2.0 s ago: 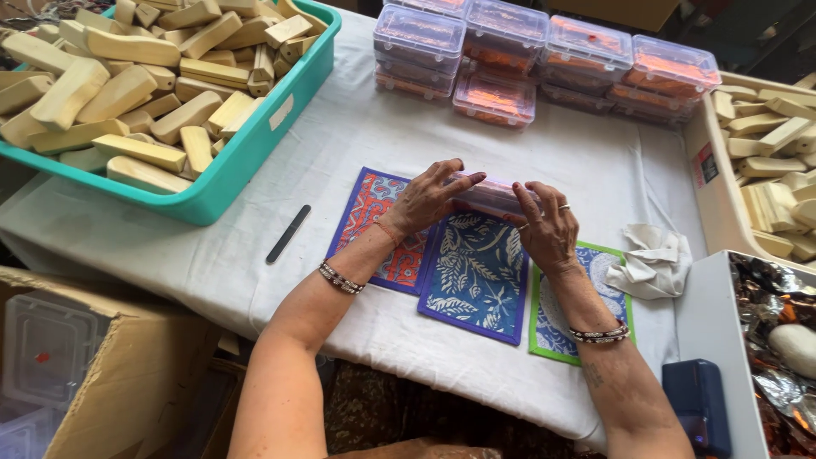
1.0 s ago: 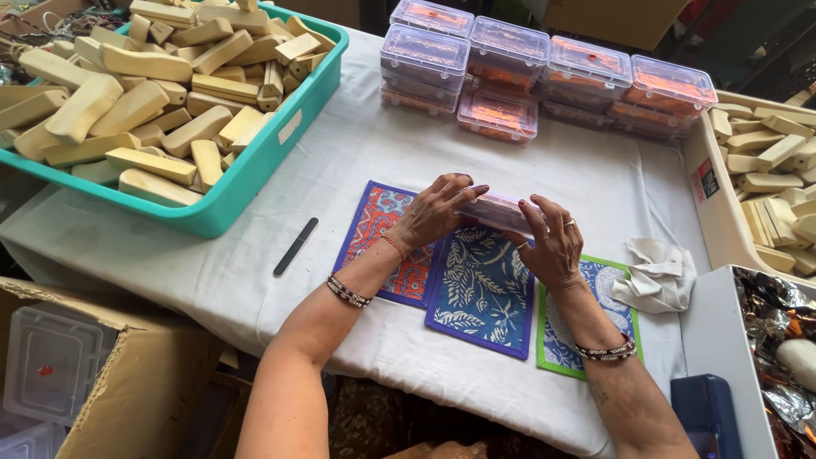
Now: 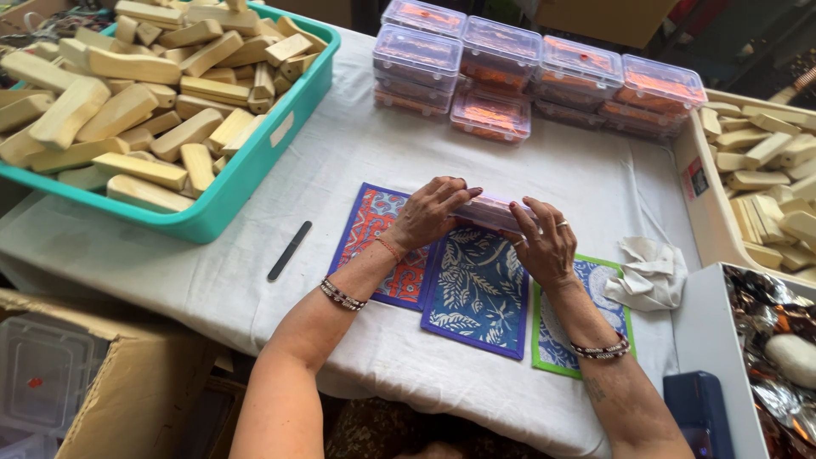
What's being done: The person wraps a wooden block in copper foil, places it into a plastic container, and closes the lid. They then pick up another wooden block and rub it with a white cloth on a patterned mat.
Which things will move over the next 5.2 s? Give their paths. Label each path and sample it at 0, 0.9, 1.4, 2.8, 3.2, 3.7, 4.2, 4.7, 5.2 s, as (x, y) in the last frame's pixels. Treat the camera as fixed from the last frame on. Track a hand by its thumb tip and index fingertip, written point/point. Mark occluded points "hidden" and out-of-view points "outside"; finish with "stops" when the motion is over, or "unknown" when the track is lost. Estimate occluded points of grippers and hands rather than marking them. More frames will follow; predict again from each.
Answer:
clear plastic container with copper foil block: (490, 214) (488, 207) (487, 205) (488, 191) stops
left hand: (458, 218)/(481, 189) (467, 206)/(467, 177) (452, 184)/(435, 172) (452, 193)/(440, 171) (457, 201)/(442, 170) (462, 199)/(453, 174) stops
right hand: (502, 232)/(512, 206) (506, 229)/(522, 202) (515, 224)/(514, 205) (533, 218)/(550, 189) (517, 222)/(530, 190) (500, 236)/(517, 201) stops

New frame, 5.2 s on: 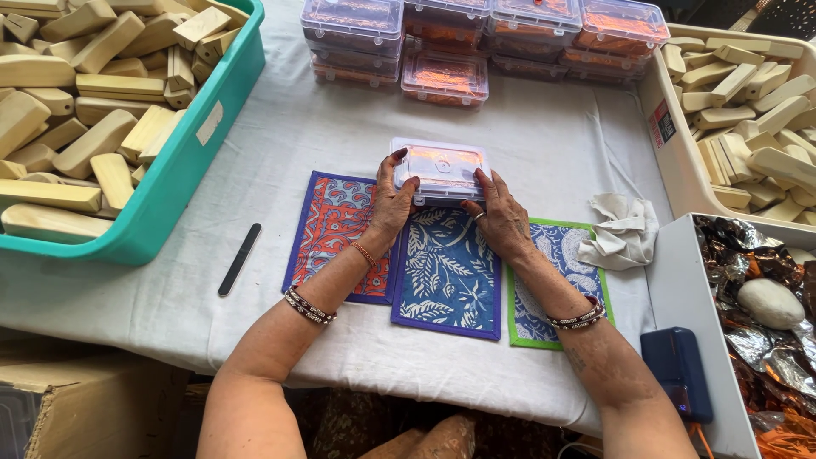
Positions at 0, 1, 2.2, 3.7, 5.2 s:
clear plastic container with copper foil block: (440, 172) (452, 172) (449, 59) (442, 57) (442, 57)
white cloth: (620, 232) (620, 232) (620, 232) (640, 242) (436, 206)
left hand: (418, 178)/(405, 151) (423, 182)/(409, 148) (456, 229)/(452, 199) (458, 228)/(455, 206) (409, 180)/(410, 169)
right hand: (464, 205)/(480, 170) (499, 180)/(504, 163) (476, 58)/(496, 52) (596, 188)/(610, 195) (436, 212)/(432, 197)

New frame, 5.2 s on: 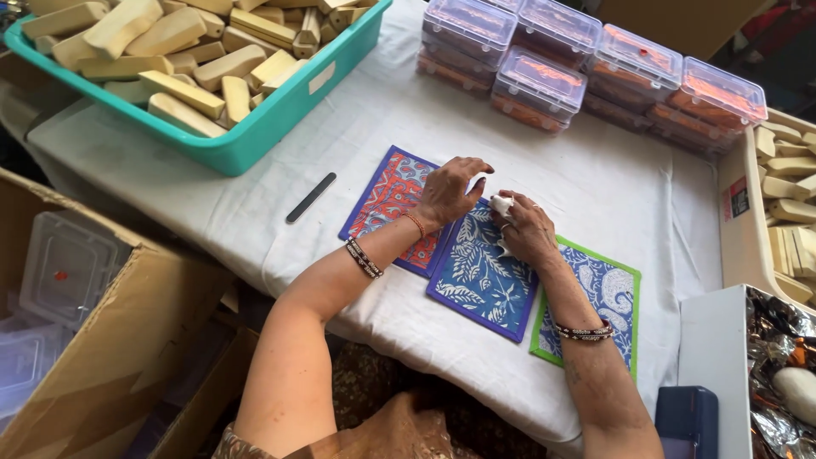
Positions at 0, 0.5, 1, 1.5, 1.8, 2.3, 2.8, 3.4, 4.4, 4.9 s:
white cloth: (502, 207) (503, 205) (501, 200) (499, 199) (502, 200) (504, 200) (508, 200) (519, 203) (525, 185) (591, 188)
pale wooden block: hidden hidden hidden (224, 59) (224, 59) (252, 59) (394, 74) (449, 147) (547, 224) (541, 217)
pale wooden block with curved sides: hidden hidden hidden hidden hidden hidden hidden (388, 154) (408, 148) (408, 148)
left hand: (482, 179)/(486, 170) (288, 51)/(272, 21) (175, 57)/(134, 17) (185, 53)/(176, 24) (180, 13)/outside (248, 81)/(234, 55) (384, 98)/(372, 67) (454, 162)/(442, 136) (520, 236)/(529, 210) (535, 233)/(523, 209)
right hand: (494, 217)/(494, 203) (494, 216)/(496, 206) (494, 217)/(498, 205) (494, 217)/(500, 206) (495, 216)/(499, 204) (493, 216)/(501, 208) (495, 217)/(504, 206) (496, 219)/(505, 206) (516, 201)/(519, 189) (586, 200)/(588, 212)

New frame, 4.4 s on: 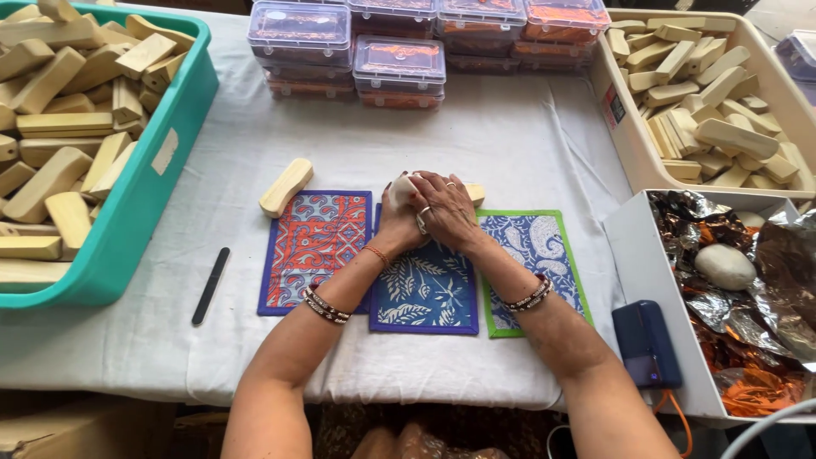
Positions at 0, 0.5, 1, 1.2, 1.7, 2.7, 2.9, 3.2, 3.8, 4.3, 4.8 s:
white cloth: (404, 190) (474, 157) (442, 166) (483, 148) (424, 174) (476, 151) (499, 149) (415, 180) (475, 145) (463, 153) (406, 189)
pale wooden block: (459, 195) (449, 194) (442, 195) (453, 192) (435, 196) (444, 194) (450, 193) (449, 193) (448, 191) (442, 192) (454, 183)
left hand: (439, 219)/(436, 190) (448, 213)/(429, 194) (438, 196)/(427, 194) (443, 204)/(428, 197) (433, 201)/(427, 190) (439, 213)/(433, 189) (440, 204)/(434, 191) (433, 196)/(425, 197) (436, 195)/(432, 179) (434, 194)/(426, 187) (430, 202)/(427, 190)
right hand: (416, 194)/(414, 179) (482, 158)/(490, 167) (449, 177)/(457, 185) (481, 158)/(489, 175) (435, 193)/(433, 184) (464, 164)/(475, 177) (484, 153)/(488, 168) (437, 179)/(444, 173) (485, 152)/(489, 146) (463, 167)/(472, 173) (429, 187)/(428, 169)

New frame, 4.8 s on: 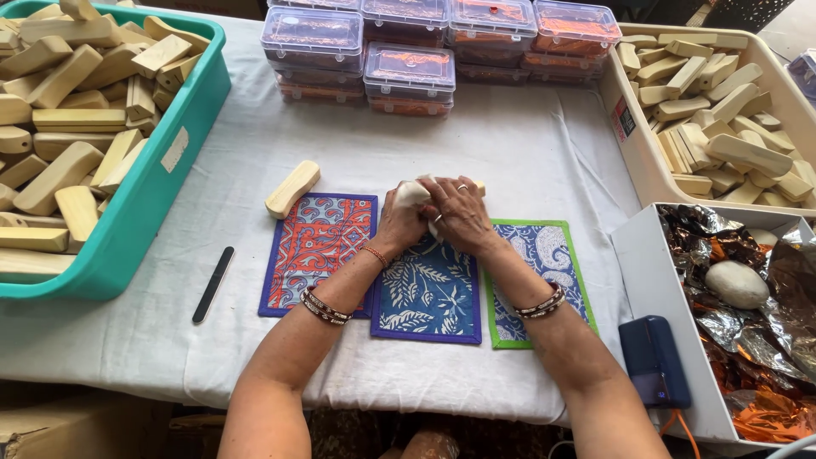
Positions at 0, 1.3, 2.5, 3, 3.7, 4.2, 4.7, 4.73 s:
white cloth: (413, 195) (493, 150) (460, 168) (408, 195) (407, 191) (492, 151) (470, 161) (475, 163)
pale wooden block: (462, 191) (450, 199) (444, 196) (453, 196) (451, 198) (450, 199) (443, 200) (443, 200)
right hand: (436, 194)/(436, 176) (484, 166)/(491, 177) (472, 181)/(477, 175) (429, 198)/(430, 187) (433, 196)/(437, 192) (492, 164)/(497, 160) (467, 180)/(474, 180) (472, 179)/(479, 180)

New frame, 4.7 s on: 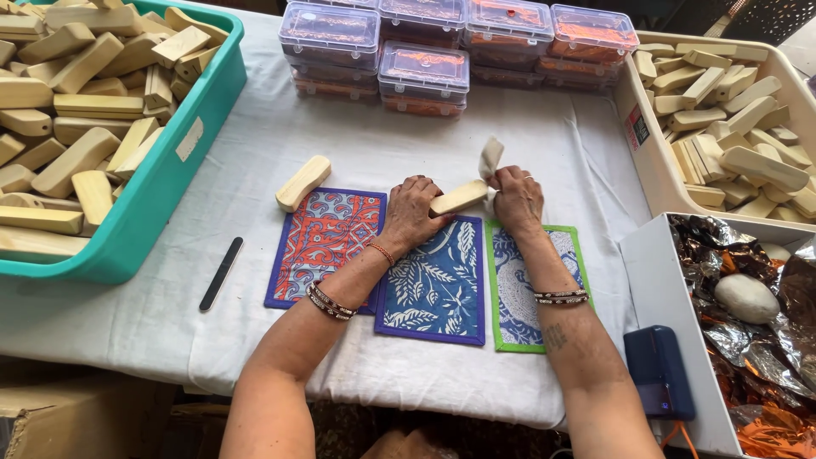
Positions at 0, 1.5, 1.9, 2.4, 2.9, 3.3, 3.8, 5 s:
white cloth: (491, 162) (473, 160) (442, 162) (493, 165) (466, 165) (448, 152) (492, 154) (450, 164)
left hand: (455, 219)/(441, 197) (451, 204)/(441, 195) (452, 218)/(442, 196) (456, 209)/(443, 202) (451, 200)/(447, 189) (449, 218)/(444, 195) (455, 212)/(439, 199) (448, 214)/(438, 192)
right hand: (488, 178)/(494, 179) (477, 175)/(483, 179) (456, 183)/(457, 174) (491, 167)/(497, 173) (475, 176)/(483, 184) (455, 181)/(459, 172) (489, 168)/(495, 171) (463, 182)/(463, 174)

